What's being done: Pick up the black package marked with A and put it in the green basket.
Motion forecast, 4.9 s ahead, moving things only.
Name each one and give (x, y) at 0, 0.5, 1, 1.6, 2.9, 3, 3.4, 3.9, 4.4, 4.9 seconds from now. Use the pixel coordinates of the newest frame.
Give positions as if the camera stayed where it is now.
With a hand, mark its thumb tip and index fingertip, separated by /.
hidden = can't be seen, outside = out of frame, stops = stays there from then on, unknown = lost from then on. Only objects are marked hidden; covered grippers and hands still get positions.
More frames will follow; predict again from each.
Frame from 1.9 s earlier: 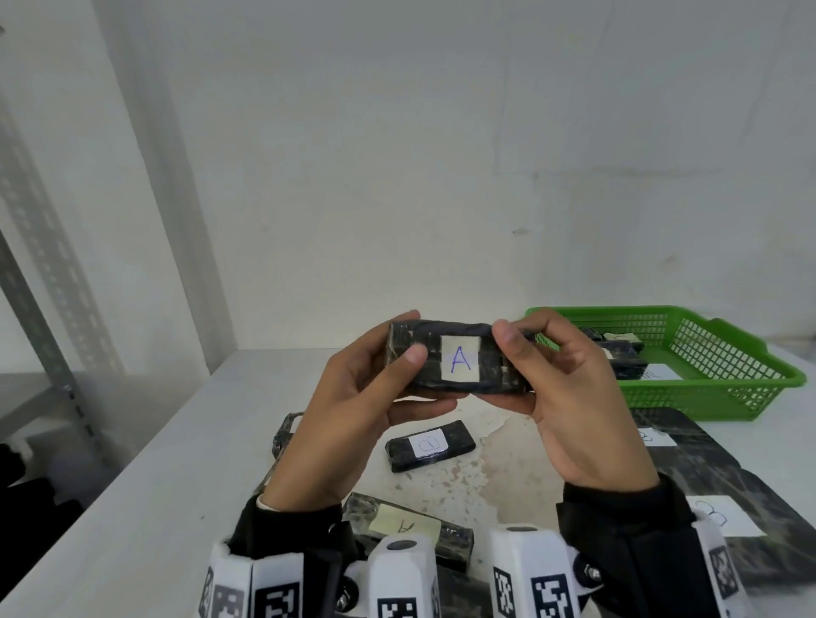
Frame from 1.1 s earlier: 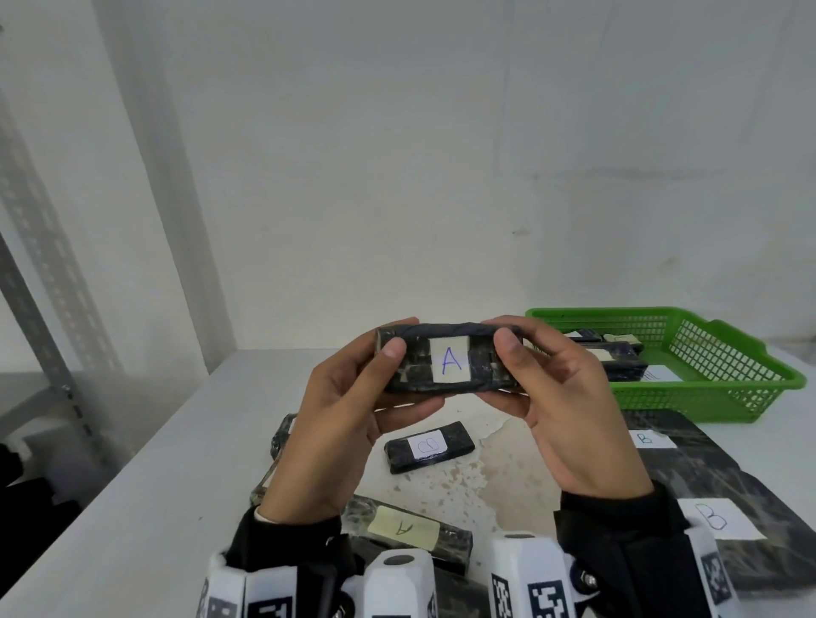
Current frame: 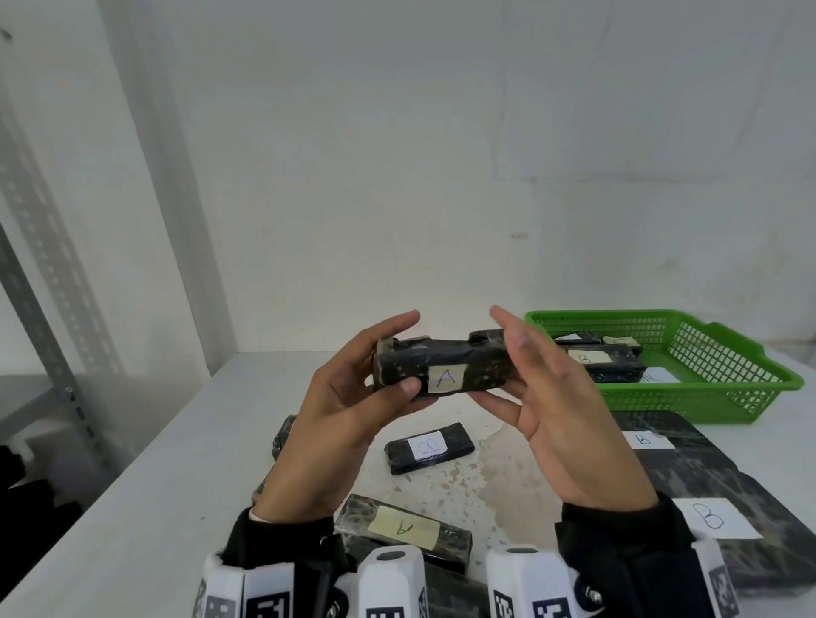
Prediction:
small black package labeled A: (444, 364) (446, 366) (444, 369) (441, 378) (438, 383) (434, 382) (435, 392) (436, 397) (435, 401) (436, 405)
left hand: (413, 387)/(418, 321) (400, 363)/(418, 324) (410, 352)/(416, 339) (418, 384)/(413, 361) (386, 365)/(413, 352) (387, 373)/(409, 351) (390, 374)/(406, 359) (398, 379)/(409, 379) (398, 387)/(408, 382) (411, 394)/(408, 385)
right hand: (517, 341)/(483, 308) (511, 342)/(470, 325) (487, 365)/(471, 335) (467, 382)/(462, 341) (483, 375)/(468, 340) (479, 380)/(471, 330) (484, 374)/(466, 352) (485, 369)/(461, 354) (479, 374)/(459, 372) (471, 386)/(459, 385)

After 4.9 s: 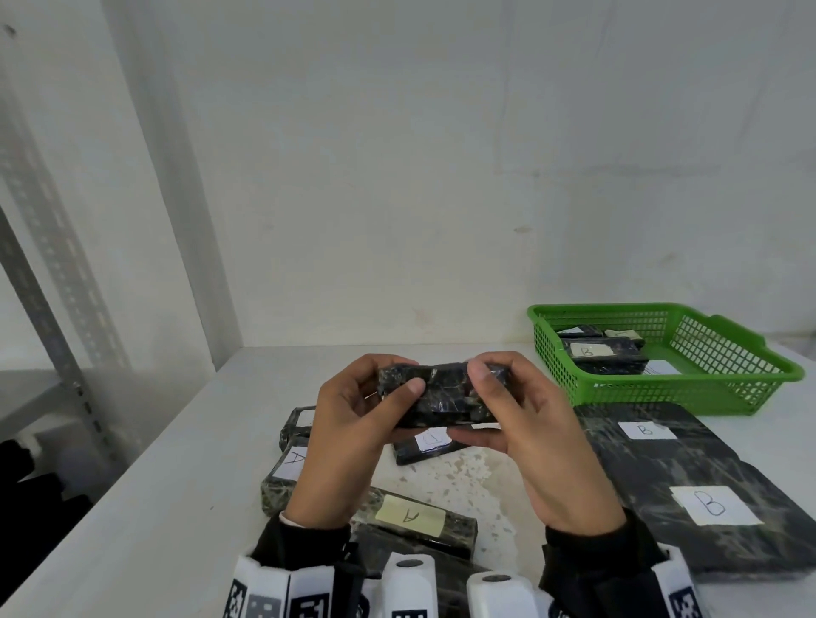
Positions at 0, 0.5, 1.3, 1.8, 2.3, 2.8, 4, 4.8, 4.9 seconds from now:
left hand: (419, 383)/(415, 374) (417, 382)/(430, 371) (416, 386)/(428, 368) (400, 374)/(426, 368) (402, 385)/(419, 362) (412, 390)/(437, 381) (427, 384)/(433, 389) stops
right hand: (478, 374)/(465, 374) (476, 379)/(471, 349) (484, 375)/(461, 352) (497, 366)/(461, 365) (523, 358)/(463, 362) (501, 377)/(470, 370) (486, 376)/(463, 388) (463, 395)/(456, 398) (459, 394)/(460, 396)

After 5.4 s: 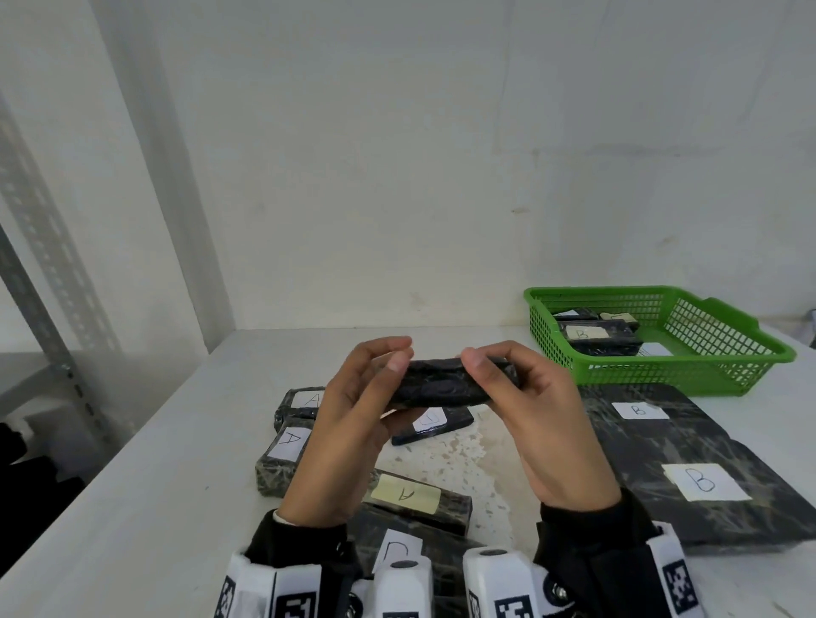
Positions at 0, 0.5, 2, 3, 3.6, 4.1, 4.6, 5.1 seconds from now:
small black package labeled A: (449, 382) (447, 371) (443, 381) (443, 395) (448, 398) (432, 366) (430, 381) (438, 383)
left hand: (406, 365)/(417, 351) (385, 367)/(404, 344) (436, 382)/(459, 376) (434, 389)/(465, 408) (445, 401)/(455, 420) (435, 407)/(423, 360) (410, 378)/(402, 331) (430, 393)/(438, 366)
right hand: (473, 359)/(456, 367) (495, 357)/(479, 329) (480, 355)/(437, 349) (466, 382)/(444, 367) (476, 379)/(450, 366) (468, 352)/(465, 306) (450, 393)/(443, 371) (463, 372)/(441, 355)

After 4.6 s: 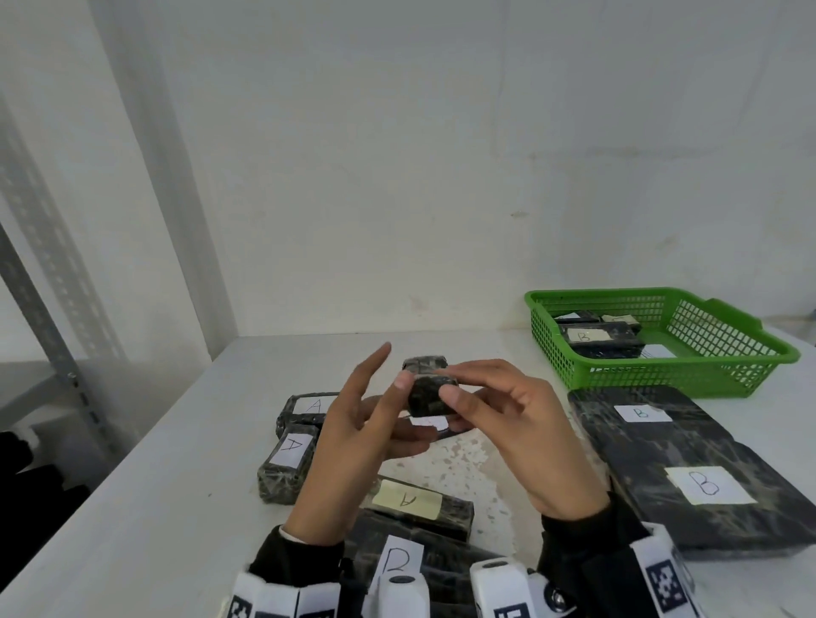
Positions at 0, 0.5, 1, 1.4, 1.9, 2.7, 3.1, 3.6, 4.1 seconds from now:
small black package labeled A: (428, 386) (436, 388) (440, 394) (441, 400) (445, 404) (451, 404) (447, 412) (439, 407) (428, 401)
left hand: (408, 384)/(400, 337) (428, 398)/(437, 372) (422, 388)/(444, 377) (422, 387)/(450, 391) (428, 397)/(451, 388) (431, 392)/(454, 391) (430, 398)/(451, 398) (441, 400)/(445, 399) (359, 385)/(384, 375)
right hand: (448, 398)/(441, 376) (461, 377)/(439, 360) (454, 374)/(442, 383) (449, 382)/(446, 394) (449, 394)/(453, 399) (459, 381)/(460, 399) (452, 392)/(453, 405) (454, 390)/(445, 399) (468, 413)/(467, 370)

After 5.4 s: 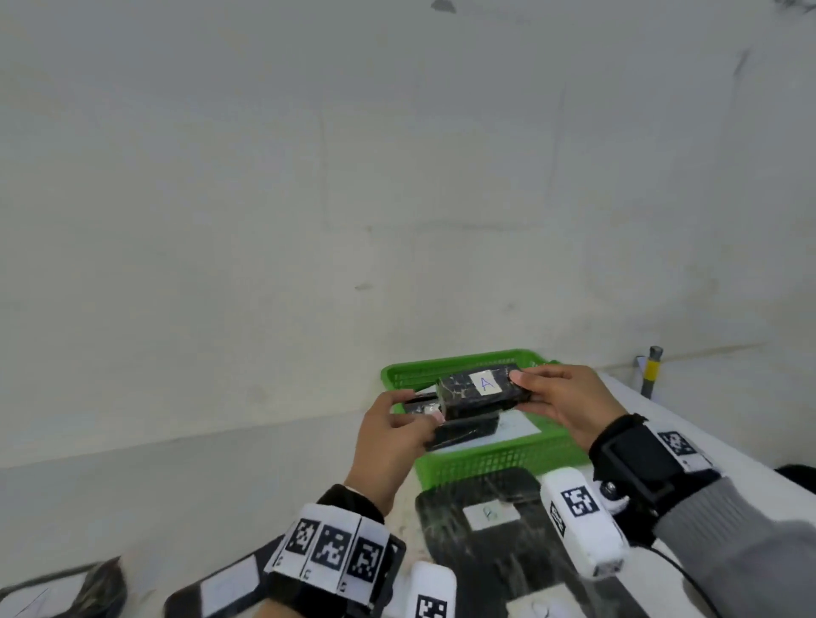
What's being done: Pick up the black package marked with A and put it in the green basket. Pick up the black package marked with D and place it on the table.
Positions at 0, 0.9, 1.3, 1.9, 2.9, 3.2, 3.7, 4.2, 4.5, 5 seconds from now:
small black package labeled A: (482, 389) (511, 387) (512, 400) stops
slim black package with white B-like label: outside outside outside outside outside (208, 602) (155, 615) outside outside outside
left hand: (438, 414)/(419, 393) (406, 422)/(397, 390) (407, 423)/(396, 389) (408, 423)/(396, 390) (181, 587)/(167, 583) (188, 585)/(168, 573) (139, 568)/(137, 560) outside/(39, 592) outside outside
right hand: (511, 378)/(512, 380) (528, 377)/(540, 379) (538, 391)/(536, 380) (538, 388)/(537, 391) (287, 555)/(303, 558) (282, 558)/(292, 563) (286, 554)/(281, 542) (203, 616)/(195, 599) outside outside

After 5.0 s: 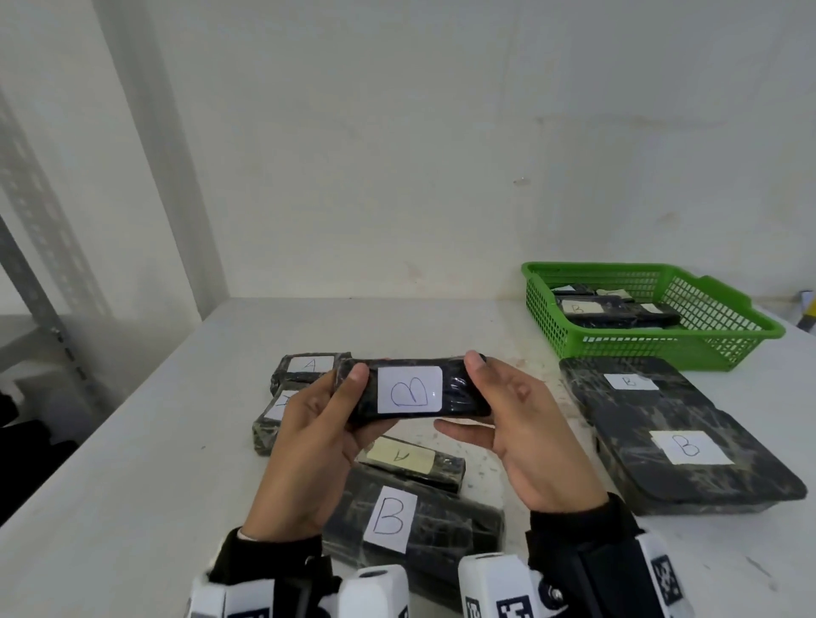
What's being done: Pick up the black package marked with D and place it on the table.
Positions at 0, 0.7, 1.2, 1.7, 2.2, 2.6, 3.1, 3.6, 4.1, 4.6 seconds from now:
slim black package with white B-like label: (412, 389) (419, 352) (432, 335) (429, 343) (434, 351) (436, 356) (438, 361) (438, 357) (430, 353) (433, 352)
left hand: (356, 373)/(390, 372) (387, 344)/(403, 342) (404, 332)/(413, 326) (395, 348)/(410, 337) (400, 349)/(415, 342) (417, 359)/(419, 356) (408, 349)/(423, 359) (403, 335)/(422, 342) (398, 335)/(415, 345) (409, 343)/(413, 347)
right hand: (475, 361)/(439, 369) (454, 343)/(443, 339) (472, 335)/(459, 316) (476, 339)/(459, 322) (473, 345)/(459, 335) (465, 348)/(452, 345) (453, 356)/(451, 359) (446, 366)/(452, 352) (479, 340)/(453, 350) (489, 334)/(459, 345)

